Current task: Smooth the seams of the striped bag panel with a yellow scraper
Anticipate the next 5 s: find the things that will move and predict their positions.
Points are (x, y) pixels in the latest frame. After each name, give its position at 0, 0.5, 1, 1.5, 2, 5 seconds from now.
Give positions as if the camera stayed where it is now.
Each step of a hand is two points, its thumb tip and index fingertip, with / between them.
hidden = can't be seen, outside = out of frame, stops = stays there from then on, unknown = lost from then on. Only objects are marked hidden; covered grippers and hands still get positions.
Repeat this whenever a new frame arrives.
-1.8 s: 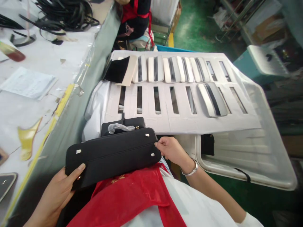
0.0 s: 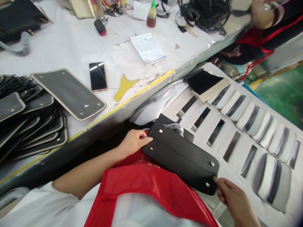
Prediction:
black leather handbag with studded base panel: (181, 156) (179, 156) (180, 159) (180, 157) (181, 156) (170, 151)
left hand: (152, 139)/(146, 144) (152, 140)/(145, 142) (152, 140)/(144, 142) (152, 140)/(147, 139) (160, 129)/(158, 126) (164, 149)/(170, 143)
right hand: (212, 176)/(216, 188) (211, 176)/(217, 187) (214, 176)/(220, 188) (170, 134)/(169, 130) (170, 131)/(168, 129) (200, 180)/(198, 181)

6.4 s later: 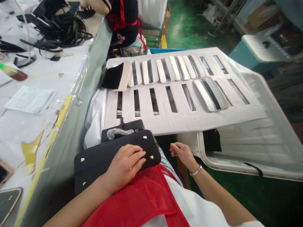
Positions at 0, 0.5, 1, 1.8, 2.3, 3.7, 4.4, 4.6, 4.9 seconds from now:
black leather handbag with studded base panel: (116, 159) (112, 160) (114, 163) (114, 171) stops
left hand: (143, 159)/(146, 154) (140, 158)/(143, 153) (158, 159)/(162, 154) (181, 169)/(180, 172) (186, 168)/(180, 167) (190, 188)/(191, 195) (210, 179)/(198, 176) (216, 184)/(205, 174) (208, 180)/(204, 166)
right hand: (170, 143)/(170, 148) (172, 143)/(171, 142) (175, 156)/(170, 145) (204, 187)/(189, 162) (213, 189)/(196, 157) (219, 187)/(204, 158) (241, 179)/(228, 161) (227, 183)/(222, 171) (213, 186)/(206, 179)

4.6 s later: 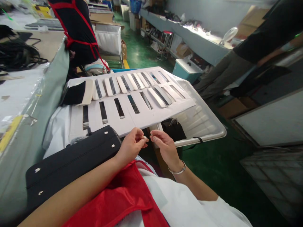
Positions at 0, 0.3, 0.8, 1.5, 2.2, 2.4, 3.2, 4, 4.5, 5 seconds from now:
black leather handbag with studded base panel: (75, 164) (75, 164) (75, 164) (76, 155) (83, 161) (81, 160) (84, 161) (85, 160) (85, 160) (80, 159)
left hand: (148, 139)/(143, 137) (146, 140)/(143, 133) (141, 148)/(143, 139) (98, 143)/(107, 137) (101, 134)/(103, 130) (100, 134)/(101, 132) (104, 130)/(100, 132) (109, 128)/(112, 127) (109, 127)/(111, 128) (109, 127)/(110, 127)
right hand: (154, 137)/(152, 132) (149, 142)/(145, 140) (151, 137)/(151, 138) (126, 137)/(125, 133) (109, 131)/(115, 134) (103, 131)/(109, 135) (113, 130)/(118, 133) (113, 129)/(117, 133) (115, 132)/(122, 138) (119, 143)/(124, 148)

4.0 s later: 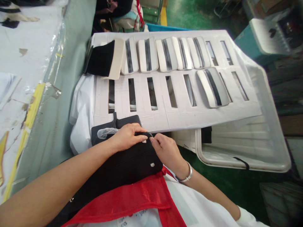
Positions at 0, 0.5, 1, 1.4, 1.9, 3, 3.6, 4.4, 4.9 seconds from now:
black leather handbag with studded base panel: (114, 169) (115, 170) (109, 168) (109, 167) (109, 169) (112, 167) (113, 168) (113, 164) (114, 163)
left hand: (147, 137)/(150, 134) (147, 136)/(148, 134) (146, 135)/(145, 131) (156, 181)/(159, 170) (154, 179)/(158, 170) (151, 138)/(150, 134) (150, 135)/(150, 135) (78, 165)/(88, 149) (57, 186)/(60, 185)
right hand: (152, 138)/(157, 147) (155, 147)/(163, 157) (159, 165)/(164, 173) (159, 166)/(165, 172) (164, 164)/(164, 166) (156, 158)/(164, 167) (156, 157)/(164, 164) (106, 161)/(107, 144) (99, 166)/(96, 147)

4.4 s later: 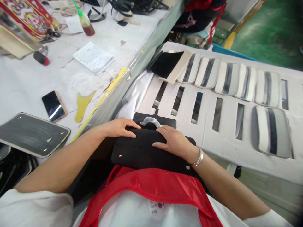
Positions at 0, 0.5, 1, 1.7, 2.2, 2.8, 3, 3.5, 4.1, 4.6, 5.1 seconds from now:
left hand: (136, 136)/(141, 128) (119, 143)/(116, 143) (120, 139)/(115, 145) (121, 138)/(115, 144) (122, 138)/(113, 143) (118, 151)/(118, 142) (120, 148)/(120, 143) (119, 143)/(118, 134) (119, 142)/(120, 134) (133, 168)/(138, 160) (133, 166)/(137, 161)
right hand: (153, 144)/(156, 132) (148, 145)/(148, 129) (148, 143)/(147, 129) (146, 142)/(147, 128) (139, 141)/(144, 128) (125, 135)/(133, 126) (125, 134)/(133, 128) (140, 145)/(142, 128) (143, 140)/(150, 132) (146, 136)/(148, 127) (154, 174)/(152, 157)

